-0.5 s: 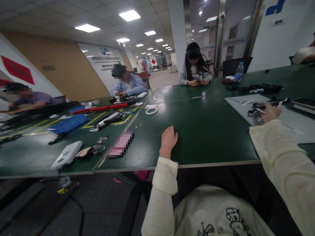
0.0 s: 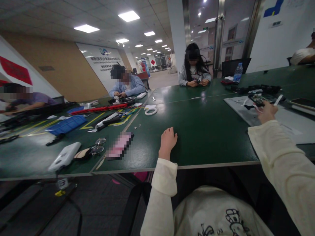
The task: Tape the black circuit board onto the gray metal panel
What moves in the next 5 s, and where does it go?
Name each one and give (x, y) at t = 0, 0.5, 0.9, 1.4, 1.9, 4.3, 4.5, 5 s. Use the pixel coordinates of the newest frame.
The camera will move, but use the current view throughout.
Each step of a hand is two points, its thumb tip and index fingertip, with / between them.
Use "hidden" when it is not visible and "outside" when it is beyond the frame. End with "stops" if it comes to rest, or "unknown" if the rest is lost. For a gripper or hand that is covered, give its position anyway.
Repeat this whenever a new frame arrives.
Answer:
gray metal panel: (272, 117) (272, 117) (272, 117) (272, 117) (272, 117) hidden (239, 116) (237, 117)
black circuit board with cables: (259, 101) (212, 103) (195, 122) (197, 125) (196, 127) (196, 127) (196, 128) (196, 125)
white tape strip: (246, 102) (193, 108) (176, 133) (172, 134) stops
left hand: (176, 134)/(174, 129) (173, 129)/(172, 123) (176, 127)/(175, 122) (199, 121)/(198, 117) (203, 126)/(198, 122) (202, 132)/(197, 120) stops
right hand: (263, 101)/(265, 97) (215, 108)/(214, 107) (202, 121)/(200, 121) (200, 123)/(199, 124) (224, 113)/(226, 109) unknown

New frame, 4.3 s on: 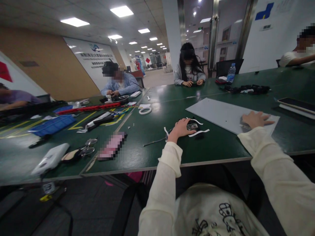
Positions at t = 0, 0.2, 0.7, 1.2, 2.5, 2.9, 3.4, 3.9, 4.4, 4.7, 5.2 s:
gray metal panel: hidden (231, 116) (229, 117) (204, 129) (196, 135) stops
left hand: (196, 132)/(191, 119) (196, 132)/(192, 119) (196, 130)/(191, 118) (196, 128)/(191, 115) (201, 132)/(195, 119) (202, 132)/(196, 119) (200, 127)/(197, 118) (198, 123)/(198, 121) (197, 123)/(197, 121) (197, 123)/(196, 120) (196, 120)/(196, 116)

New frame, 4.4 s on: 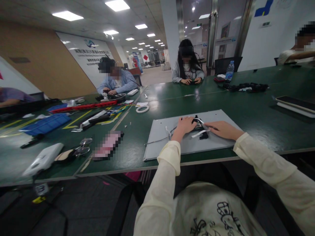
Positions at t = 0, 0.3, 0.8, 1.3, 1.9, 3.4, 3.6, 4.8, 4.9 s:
left hand: (195, 122)/(195, 120) (195, 122)/(194, 119) (193, 119)/(194, 115) (205, 133)/(203, 128) (203, 132)/(205, 129) (203, 141)/(203, 137) (195, 139)/(196, 139) (168, 139)/(168, 141) (168, 139)/(168, 141)
right hand: (210, 129)/(204, 125) (213, 126)/(207, 126) (208, 133)/(205, 131) (210, 129)/(205, 129) (208, 127)/(204, 128) (213, 128)/(215, 126) (214, 128)/(214, 126) (178, 125)/(175, 121) (174, 124)/(171, 121)

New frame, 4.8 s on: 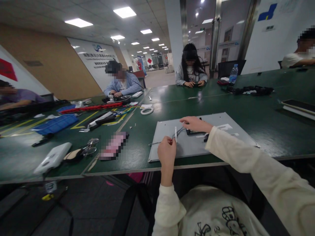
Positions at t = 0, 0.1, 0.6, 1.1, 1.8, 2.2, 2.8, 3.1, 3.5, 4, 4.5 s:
gray metal panel: (201, 136) (201, 136) (201, 136) (201, 136) (201, 136) (201, 136) (201, 136) (201, 136) (201, 136) (201, 137) (210, 129)
black circuit board with cables: (195, 127) (195, 127) (195, 127) (195, 127) (195, 127) (195, 127) (195, 127) (195, 127) (195, 127) (195, 127) (203, 120)
white tape strip: (176, 134) (175, 134) (178, 134) (180, 130) (176, 134) (177, 136) (177, 136) (176, 136) (175, 135) (173, 134) (181, 123)
left hand: (173, 140)/(173, 142) (173, 140)/(173, 143) (174, 141)/(173, 141) (176, 136)/(177, 137) (174, 131)/(173, 134) (174, 132)/(174, 129) (172, 131)/(168, 129) (172, 132)/(170, 129) (170, 133)/(170, 132) (166, 130)/(168, 131) (164, 129)/(166, 129)
right hand: (183, 126)/(180, 123) (179, 126)/(176, 122) (178, 124)/(176, 124) (182, 124)/(182, 124) (183, 138)/(179, 141) (183, 141)/(180, 143) (184, 141)/(183, 145) (183, 141)/(180, 142) (182, 141)/(180, 143) (180, 162)/(170, 150) (181, 141)/(176, 135)

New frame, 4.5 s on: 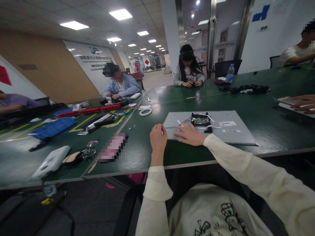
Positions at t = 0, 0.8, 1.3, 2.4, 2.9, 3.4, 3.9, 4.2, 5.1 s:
gray metal panel: (208, 128) (249, 119) (251, 118) (254, 116) stops
black circuit board with cables: (201, 119) (244, 112) (245, 111) (246, 108) stops
white tape strip: (180, 123) (227, 106) (226, 106) (230, 103) stops
left hand: (162, 129)/(165, 129) (166, 132)/(168, 133) (169, 133)/(171, 134) (170, 134)/(172, 136) stops
right hand: (179, 141)/(175, 135) (212, 110)/(213, 107) (218, 116)/(215, 113) (220, 112)/(217, 110) (219, 113)/(218, 110) (219, 113)/(218, 111) (219, 113)/(217, 111) (219, 112)/(217, 109) (248, 103)/(255, 100)

